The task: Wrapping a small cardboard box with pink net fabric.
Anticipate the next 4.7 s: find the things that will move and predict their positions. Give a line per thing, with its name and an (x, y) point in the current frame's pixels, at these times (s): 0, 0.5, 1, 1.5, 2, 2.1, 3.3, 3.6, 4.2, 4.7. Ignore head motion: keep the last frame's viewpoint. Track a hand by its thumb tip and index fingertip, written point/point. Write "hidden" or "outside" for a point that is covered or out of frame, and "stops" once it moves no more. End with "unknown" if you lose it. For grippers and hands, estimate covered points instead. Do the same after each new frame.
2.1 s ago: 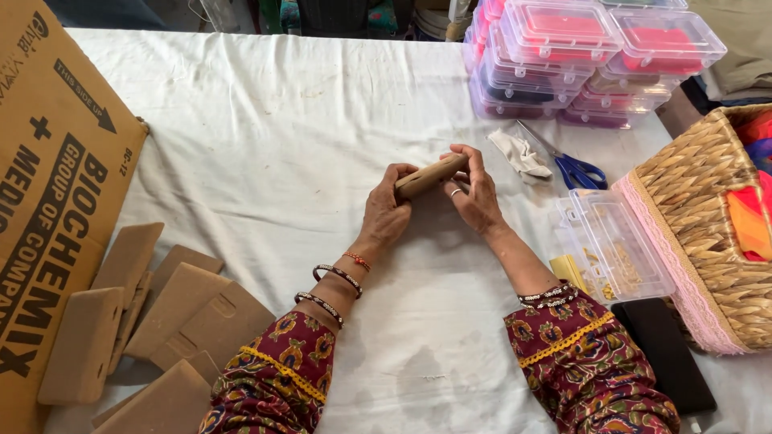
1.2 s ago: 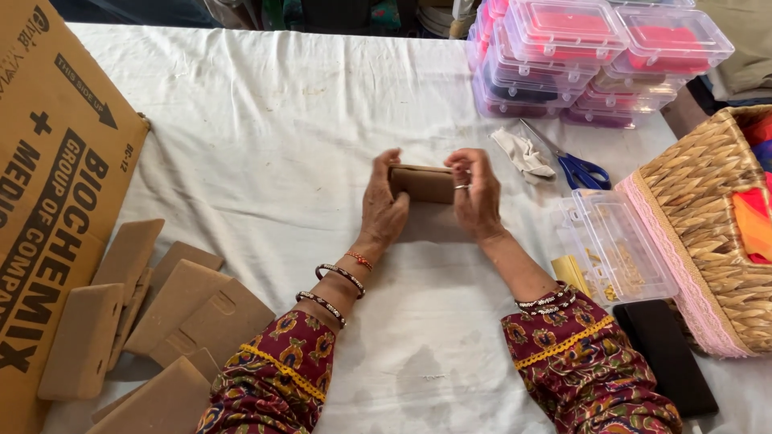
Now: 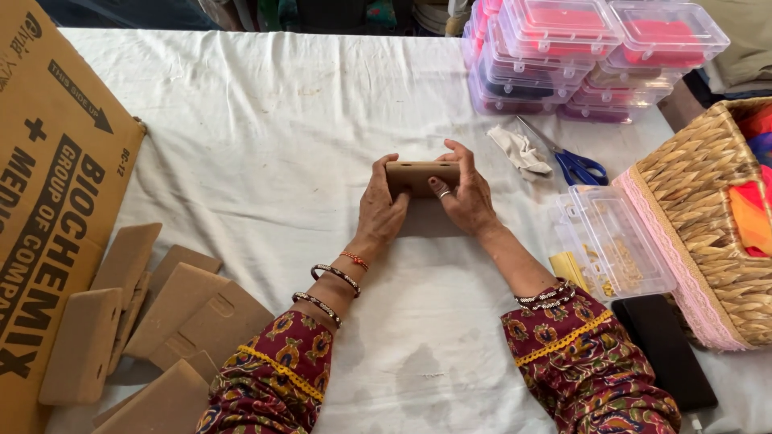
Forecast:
small brown cardboard box: (421, 177) (423, 168) (422, 185) (418, 185) (445, 155) (446, 156) (441, 165) (438, 170) (432, 191) (434, 192)
left hand: (404, 191)/(394, 156) (407, 179)/(402, 157) (402, 174)/(396, 157) (393, 162)/(388, 149) (387, 158)/(383, 147) (386, 159)/(382, 146) (409, 178)/(402, 160) (402, 180)/(397, 161) stops
right hand: (428, 180)/(445, 146) (441, 170)/(447, 150) (437, 171)/(444, 168) (415, 222)/(417, 161) (413, 192)/(452, 145) (415, 189)/(456, 138) (456, 160)/(456, 147) (457, 168)/(451, 149) (451, 171)/(450, 169) (616, 161)/(615, 155)

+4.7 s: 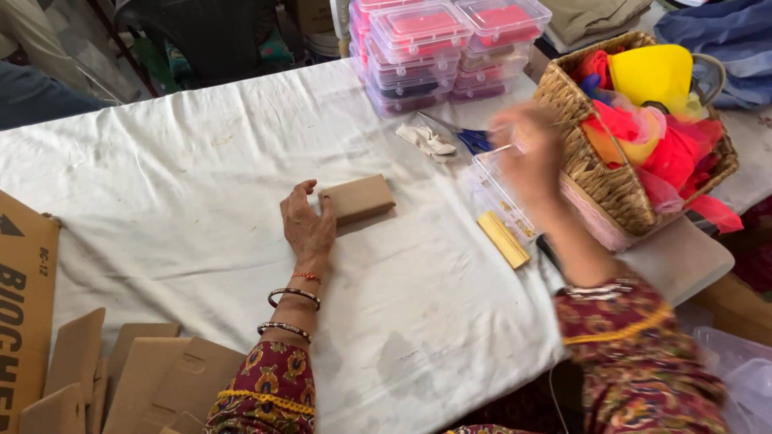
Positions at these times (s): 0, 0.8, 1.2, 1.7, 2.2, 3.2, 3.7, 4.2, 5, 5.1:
bright pink net fabric: (615, 123) (536, 135) (386, 166) (350, 177) (336, 176) (312, 152) (326, 158) (331, 156) stops
yellow net fabric: (631, 146) (605, 128) (497, 149) (525, 173) (532, 160) (520, 137) (531, 115) (604, 124) (603, 117) (606, 112)
pale pink net fabric: (649, 124) (600, 100) (454, 125) (387, 138) (342, 130) (445, 118) (486, 103) (611, 85) (600, 75) (600, 75)
left hand: (325, 197)/(314, 184) (332, 198)/(325, 188) (367, 216)/(359, 182) (282, 184)/(301, 191) (322, 186)/(321, 183) (285, 188)/(289, 184) (289, 188)/(295, 186) (293, 189)/(298, 189) (298, 196)/(303, 189) (299, 196)/(304, 188)
right hand: (498, 130)/(496, 125) (445, 153)/(447, 157) (339, 222)/(346, 221) (412, 200)/(393, 148) (343, 169)/(361, 159) (474, 117)/(470, 113) (498, 114)/(500, 101) (612, 104)/(611, 113) (591, 129)/(589, 128) (617, 98)/(606, 101)

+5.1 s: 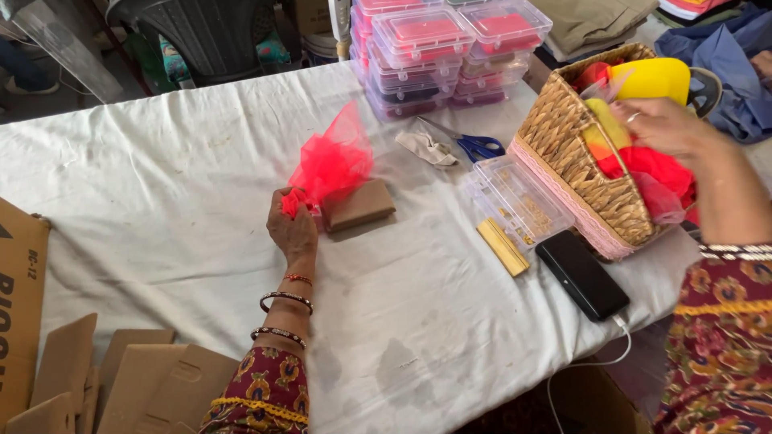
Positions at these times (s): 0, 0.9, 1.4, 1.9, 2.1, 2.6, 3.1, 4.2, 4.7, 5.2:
small brown cardboard box: (358, 206) (358, 206) (334, 210) (336, 186) (357, 174) (375, 159) (393, 165) (403, 176) stops
bright pink net fabric: (332, 163) (302, 163) (289, 169) (292, 166) (296, 165) (301, 166) (338, 171) (328, 166) (340, 187) (290, 182)
left hand: (297, 203)/(302, 195) (285, 196)/(261, 176) (292, 192)/(253, 180) (286, 198)/(254, 177) (288, 202)/(257, 177) (295, 202)/(267, 174) (327, 211)/(342, 198) (274, 192)/(272, 189) (332, 210)/(326, 197) (235, 194)/(204, 181)
right hand: (616, 113)/(604, 115) (537, 106)/(567, 82) (347, 229)/(337, 185) (336, 212)/(357, 150) (351, 193)/(374, 149) (367, 173)/(410, 126) (379, 166)/(406, 130) (374, 170)/(376, 166) (366, 178)/(365, 166) (344, 216)/(343, 183)

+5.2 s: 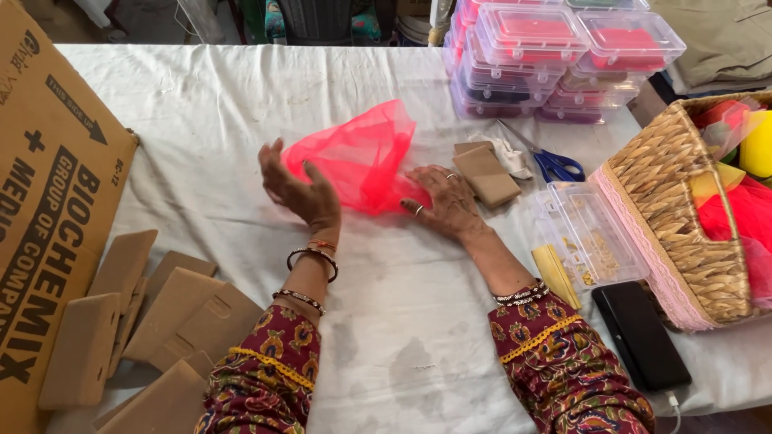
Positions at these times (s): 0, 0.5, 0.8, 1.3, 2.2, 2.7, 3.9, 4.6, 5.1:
bright pink net fabric: (358, 159) (374, 157) (380, 164) (380, 168) (380, 150) (386, 218) (369, 170) (365, 173) (384, 206)
left hand: (305, 160)/(280, 142) (378, 185)/(376, 184) (418, 221)/(417, 202) (338, 162)/(335, 164) (380, 180)/(376, 181) (393, 186)/(393, 187) (324, 180)/(323, 143) (397, 198)/(390, 181) (433, 250)/(434, 248)
right hand: (402, 204)/(408, 172) (460, 171)/(455, 151) (414, 193)/(415, 181) (428, 172)/(431, 167) (453, 160)/(454, 145) (405, 202)/(409, 180) (427, 179)/(428, 169) (455, 176)/(482, 150) (458, 181)/(487, 154)

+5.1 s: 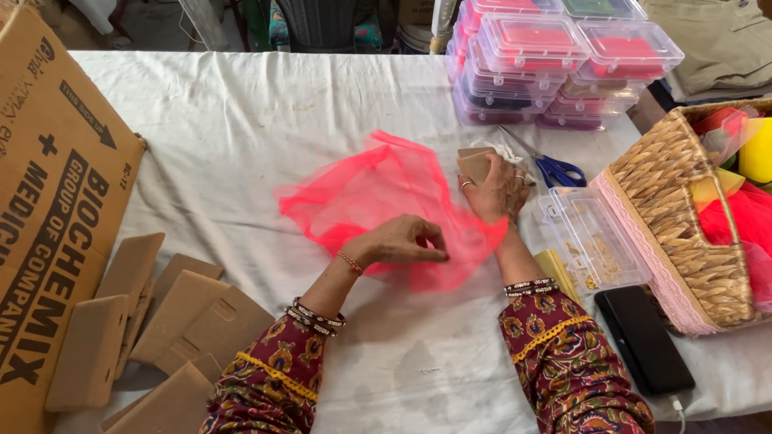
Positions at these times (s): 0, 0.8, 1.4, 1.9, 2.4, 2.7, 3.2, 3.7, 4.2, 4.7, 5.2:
small brown cardboard box: (480, 169) (425, 144) (399, 205) (396, 198) (402, 182) stops
bright pink net fabric: (388, 205) (393, 219) (390, 214) (390, 214) (395, 184) (396, 177) (396, 158) (382, 173) (394, 174) (398, 178) (392, 183)
left hand: (436, 250)/(437, 247) (374, 187)/(368, 180) (406, 205)/(401, 181) (406, 223)/(386, 179) (338, 186)/(333, 183) (337, 147)/(334, 147) (380, 182)/(376, 177) (321, 176)/(286, 159) (326, 175)/(324, 165) (379, 189)/(369, 169) (395, 232)/(381, 234)
right hand: (461, 182)/(490, 155) (419, 182)/(442, 130) (413, 196)/(411, 175) (432, 184)/(456, 158) (462, 168)/(467, 158) (469, 163)/(475, 154) (472, 156)/(486, 145) (430, 185)/(438, 155) (486, 153)/(481, 159) (544, 158)/(505, 158) (546, 160)/(502, 162)

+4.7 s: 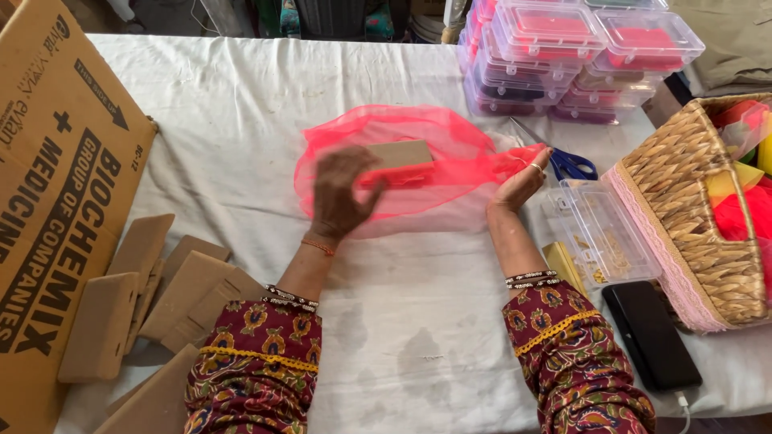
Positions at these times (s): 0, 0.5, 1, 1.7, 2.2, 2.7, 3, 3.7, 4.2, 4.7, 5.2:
small brown cardboard box: (396, 162) (396, 162) (396, 162) (391, 158) (411, 179) (404, 183) stops
bright pink net fabric: (404, 169) (397, 173) (389, 175) (395, 179) (395, 179) (393, 169) (392, 166) (393, 171) (389, 172) (393, 183) (390, 186)
left hand: (384, 178)/(374, 157) (399, 222)/(385, 224) (428, 237)/(417, 231) (368, 155)/(353, 138) (394, 178)/(385, 169) (410, 202)/(401, 198) (403, 173)/(383, 167) (392, 179)/(379, 142) (354, 200)/(368, 206) (354, 229)/(370, 238) (330, 194)/(303, 172)
right hand: (553, 152)/(513, 152) (554, 154)/(510, 155) (457, 154)/(462, 130) (419, 170)/(418, 159) (437, 158)/(439, 160) (442, 155)/(435, 162) (417, 191)/(423, 181) (435, 164)/(437, 170) (443, 160)/(443, 154) (398, 210)/(405, 163) (405, 213)/(407, 168)

